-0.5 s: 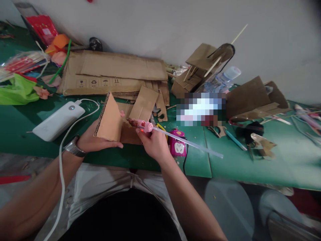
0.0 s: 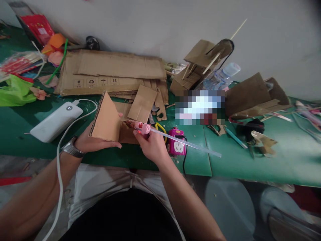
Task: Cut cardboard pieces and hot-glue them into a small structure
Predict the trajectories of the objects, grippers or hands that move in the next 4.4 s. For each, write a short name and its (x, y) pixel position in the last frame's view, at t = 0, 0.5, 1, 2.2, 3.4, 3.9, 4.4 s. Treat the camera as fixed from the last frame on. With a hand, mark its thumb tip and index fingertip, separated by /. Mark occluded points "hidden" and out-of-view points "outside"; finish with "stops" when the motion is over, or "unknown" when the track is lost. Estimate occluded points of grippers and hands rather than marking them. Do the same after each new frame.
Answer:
pink hot glue gun with glue stick: (140, 127) (140, 126) (137, 129) (139, 125) (138, 128) (138, 134) (139, 128)
right hand: (135, 130)/(132, 125) (135, 128)/(135, 135) (134, 131)/(134, 136) (135, 129)/(139, 139) (134, 131)/(140, 141) (133, 137)/(140, 148) (133, 131)/(135, 142)

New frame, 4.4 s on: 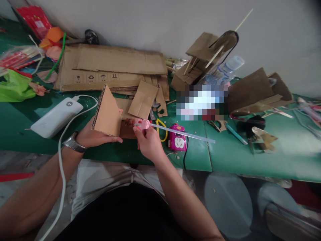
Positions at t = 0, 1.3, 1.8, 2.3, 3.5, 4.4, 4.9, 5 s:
pink hot glue gun with glue stick: (139, 124) (138, 124) (138, 131) (139, 135) (142, 137) (137, 129) (138, 120) (138, 121)
right hand: (134, 127)/(136, 138) (133, 128)/(140, 138) (133, 135)/(141, 146) (134, 138)/(142, 151) (136, 140)/(135, 147) (133, 133)/(136, 143) (132, 124)/(140, 133) (133, 125)/(140, 134)

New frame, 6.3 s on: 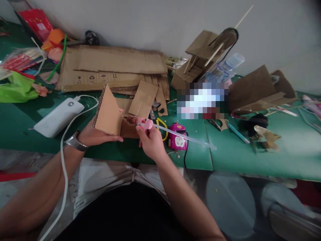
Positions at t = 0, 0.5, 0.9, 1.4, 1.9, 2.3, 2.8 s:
pink hot glue gun with glue stick: (143, 123) (146, 127) (148, 130) stops
left hand: (122, 138)/(121, 112) (118, 140)/(114, 101) (85, 101)/(81, 88) (91, 130)/(81, 116) (85, 143)/(76, 133) (91, 143)/(79, 134) (87, 143)/(81, 133)
right hand: (137, 126)/(142, 139) (139, 129)/(141, 142) (141, 132)/(142, 145) (142, 132)/(142, 140) (143, 132)/(143, 143) stops

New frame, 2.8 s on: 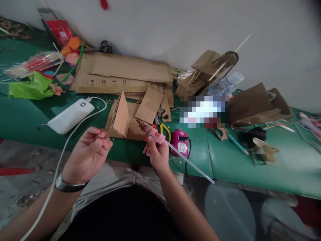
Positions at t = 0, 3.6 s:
cardboard structure with base and upright walls: (123, 119) (108, 114)
left hand: (103, 141)/(96, 132) (114, 127)/(111, 129)

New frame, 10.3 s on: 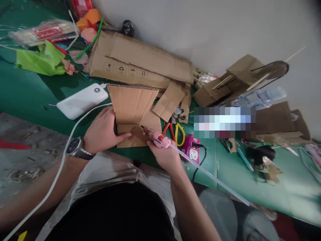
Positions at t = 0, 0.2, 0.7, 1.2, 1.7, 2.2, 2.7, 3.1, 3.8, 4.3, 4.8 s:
pink hot glue gun with glue stick: (158, 139) (158, 139) (158, 140) (158, 141) (158, 141) (158, 142) (158, 143) (158, 144) (158, 146) (159, 147) (159, 150)
right hand: (149, 140)/(147, 136) (150, 141)/(147, 137) (150, 142)/(148, 137) (149, 142)/(148, 137) (149, 143)/(148, 138) (149, 143)/(148, 137) (149, 145)/(148, 139) (150, 146)/(148, 139) (150, 147)/(149, 143) (150, 149)/(148, 145) (150, 152)/(148, 149)

